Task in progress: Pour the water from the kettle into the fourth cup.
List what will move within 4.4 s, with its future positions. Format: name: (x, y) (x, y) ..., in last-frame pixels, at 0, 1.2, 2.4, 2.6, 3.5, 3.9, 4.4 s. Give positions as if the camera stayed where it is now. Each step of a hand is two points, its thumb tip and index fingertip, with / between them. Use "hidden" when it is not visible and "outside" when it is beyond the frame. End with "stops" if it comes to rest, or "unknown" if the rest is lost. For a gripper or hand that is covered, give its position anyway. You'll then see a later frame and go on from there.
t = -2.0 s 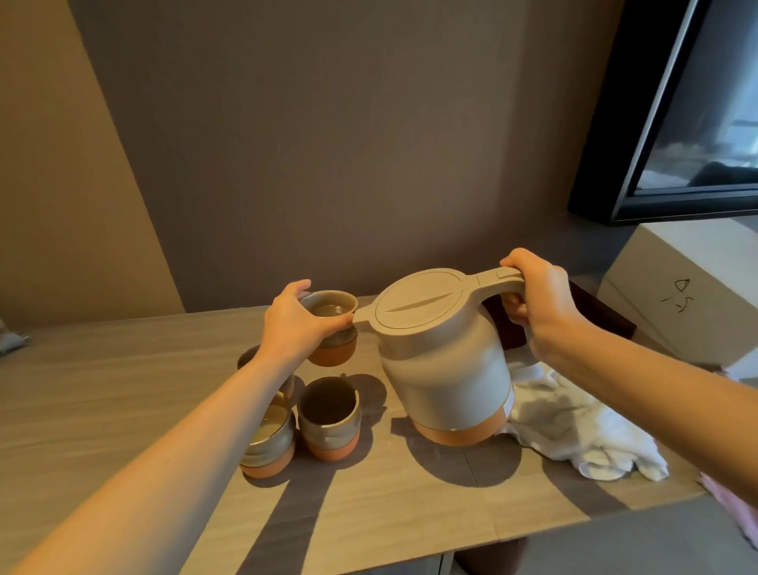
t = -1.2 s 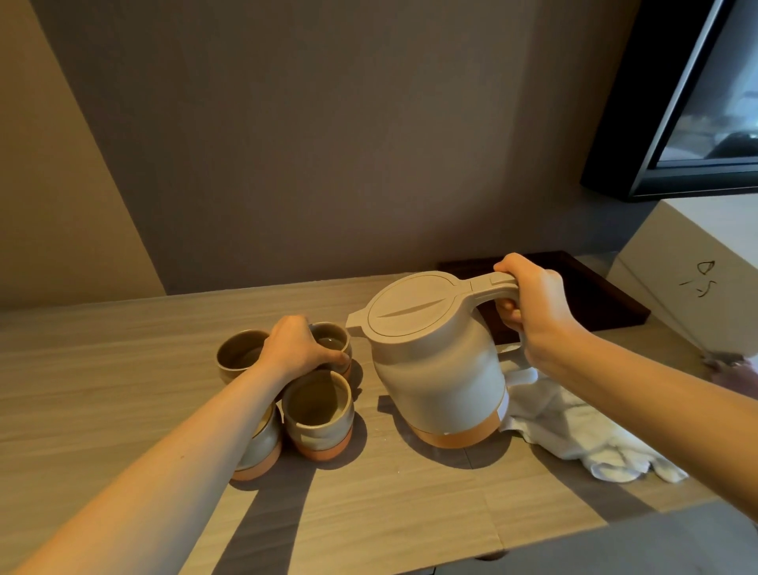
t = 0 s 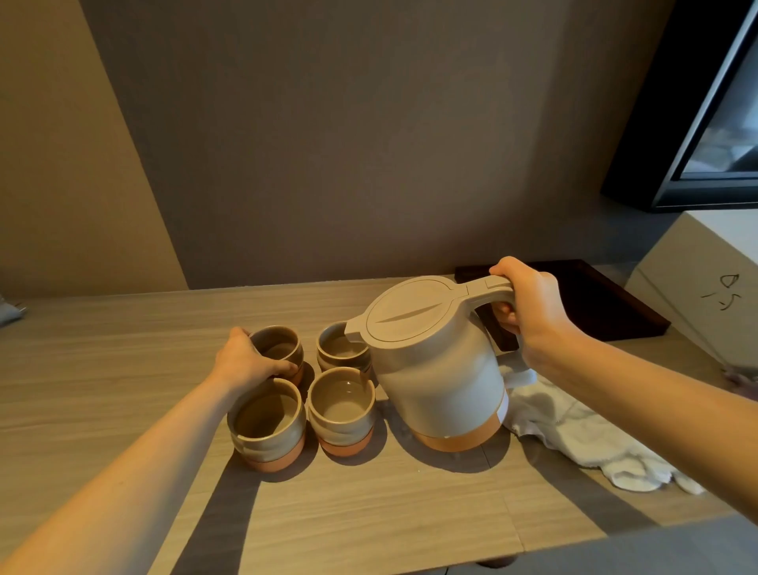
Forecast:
beige kettle with orange base: (431, 368) (447, 367) (469, 389) (470, 392) (477, 388) stops
ceramic cup with orange base: (277, 356) (245, 422) (283, 513) (282, 521) (305, 504) stops
left hand: (298, 367)/(257, 339) (323, 358)/(264, 311) (375, 447)/(331, 361) (375, 455)/(334, 359) (383, 449)/(338, 356) stops
right hand: (491, 267)/(487, 292) (530, 231)/(521, 259) (469, 235)/(490, 287) (458, 236)/(480, 291) (435, 228)/(462, 275) (429, 225)/(462, 275) (420, 225)/(460, 269)

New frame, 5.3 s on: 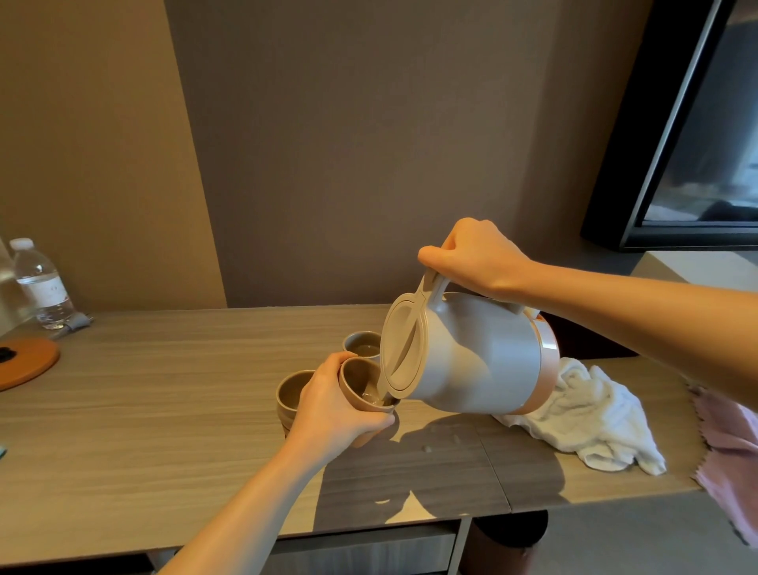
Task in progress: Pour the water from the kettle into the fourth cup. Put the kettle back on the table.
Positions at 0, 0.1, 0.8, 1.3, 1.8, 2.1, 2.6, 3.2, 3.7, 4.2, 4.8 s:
beige kettle with orange base: (468, 352) (468, 353) (467, 353) (467, 353) (466, 352) (466, 351) (462, 346) (441, 326) (428, 323) (431, 333) (428, 344)
ceramic cup with orange base: (365, 397) (365, 399) (371, 406) (372, 407) (377, 414) (377, 414) (369, 404) (339, 352) (327, 326) (317, 332) (311, 357)
left hand: (400, 419)/(367, 363) (402, 419)/(367, 362) (408, 425)/(371, 371) (409, 425)/(371, 372) (415, 428)/(372, 374) (415, 427)/(371, 374) (405, 411)/(362, 365) (372, 348)/(330, 317) (354, 317)/(311, 292) (336, 329)/(302, 307) (328, 366)/(296, 341)
right hand: (418, 250)/(452, 276) (418, 250)/(452, 276) (418, 255)/(452, 273) (412, 255)/(450, 277) (410, 257)/(451, 278) (410, 257)/(450, 278) (419, 249)/(456, 268) (461, 220)/(477, 245) (473, 231)/(466, 246) (475, 258)/(477, 275) (471, 271)/(471, 290)

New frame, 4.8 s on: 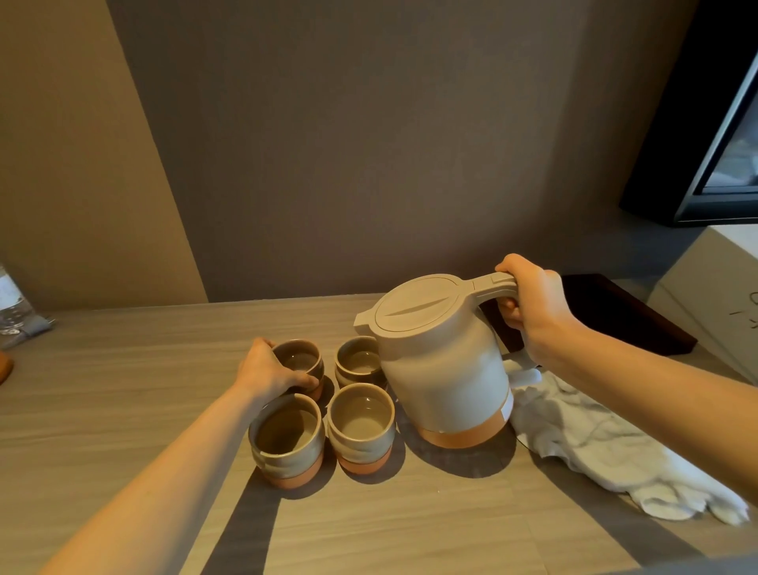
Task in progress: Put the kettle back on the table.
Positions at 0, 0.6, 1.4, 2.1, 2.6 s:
beige kettle with orange base: (441, 364) (448, 375) (455, 388) stops
left hand: (319, 380)/(280, 350) (363, 299)/(345, 268) (407, 326)/(412, 339) (410, 331)/(403, 335) (416, 327)/(420, 346)
right hand: (497, 267)/(497, 293) (509, 279)/(505, 303) (535, 326)/(532, 345) (540, 327)/(527, 347) (550, 328)/(533, 338)

